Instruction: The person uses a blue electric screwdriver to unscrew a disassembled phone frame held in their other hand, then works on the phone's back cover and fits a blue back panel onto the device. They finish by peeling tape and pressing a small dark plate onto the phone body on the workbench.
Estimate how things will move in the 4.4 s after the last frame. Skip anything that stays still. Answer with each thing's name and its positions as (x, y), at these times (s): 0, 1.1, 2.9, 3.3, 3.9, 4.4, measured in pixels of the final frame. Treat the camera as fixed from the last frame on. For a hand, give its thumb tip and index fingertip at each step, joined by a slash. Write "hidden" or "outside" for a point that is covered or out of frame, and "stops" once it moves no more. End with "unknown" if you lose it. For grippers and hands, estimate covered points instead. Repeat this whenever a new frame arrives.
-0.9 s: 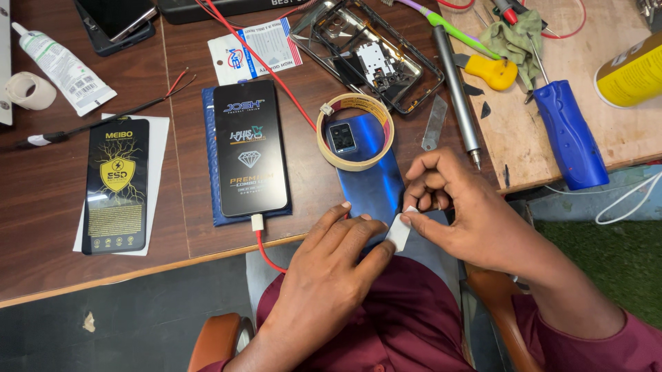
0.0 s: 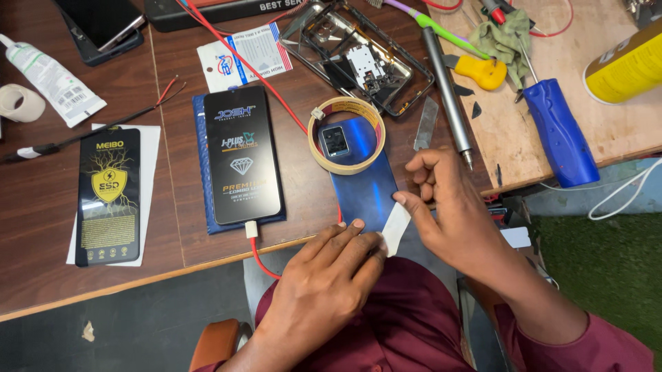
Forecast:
phone back panel, blue outside and dark inside: (359, 176) (397, 208) (406, 209) (396, 214) (404, 219) (366, 227)
roll of masking tape: (346, 134) (346, 134) (346, 134) (346, 134) (344, 129) (304, 104)
short strip of white tape: (394, 228) (359, 154) (419, 143) (400, 156) (404, 152) (383, 166)
left hand: (372, 266)/(377, 250) (328, 193)/(325, 170) unknown
right hand: (396, 196)/(416, 163) (434, 225)/(428, 203) (429, 265)/(436, 192) (428, 264)/(431, 198) (435, 262)/(434, 242) (389, 300)/(374, 259)

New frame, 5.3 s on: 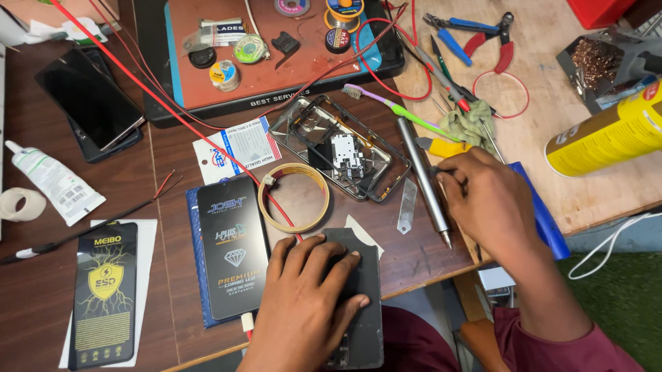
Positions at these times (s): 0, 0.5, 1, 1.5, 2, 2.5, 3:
phone back panel, blue outside and dark inside: (350, 298) (353, 299) (352, 300) (356, 296) (349, 278) stops
small dark panel fragment: (439, 173) (435, 215) (371, 241) (376, 241) (377, 250) stops
left hand: (365, 300)/(354, 255) (364, 302)/(355, 259) (358, 304)/(356, 263) (383, 316)/(361, 264) (364, 317)/(360, 262) stops
right hand: (447, 179)/(446, 169) (447, 222)/(440, 202) (383, 242)/(376, 232) (390, 240)/(379, 224) (390, 249)/(384, 237) (399, 251)/(390, 238) (394, 252)/(392, 242)

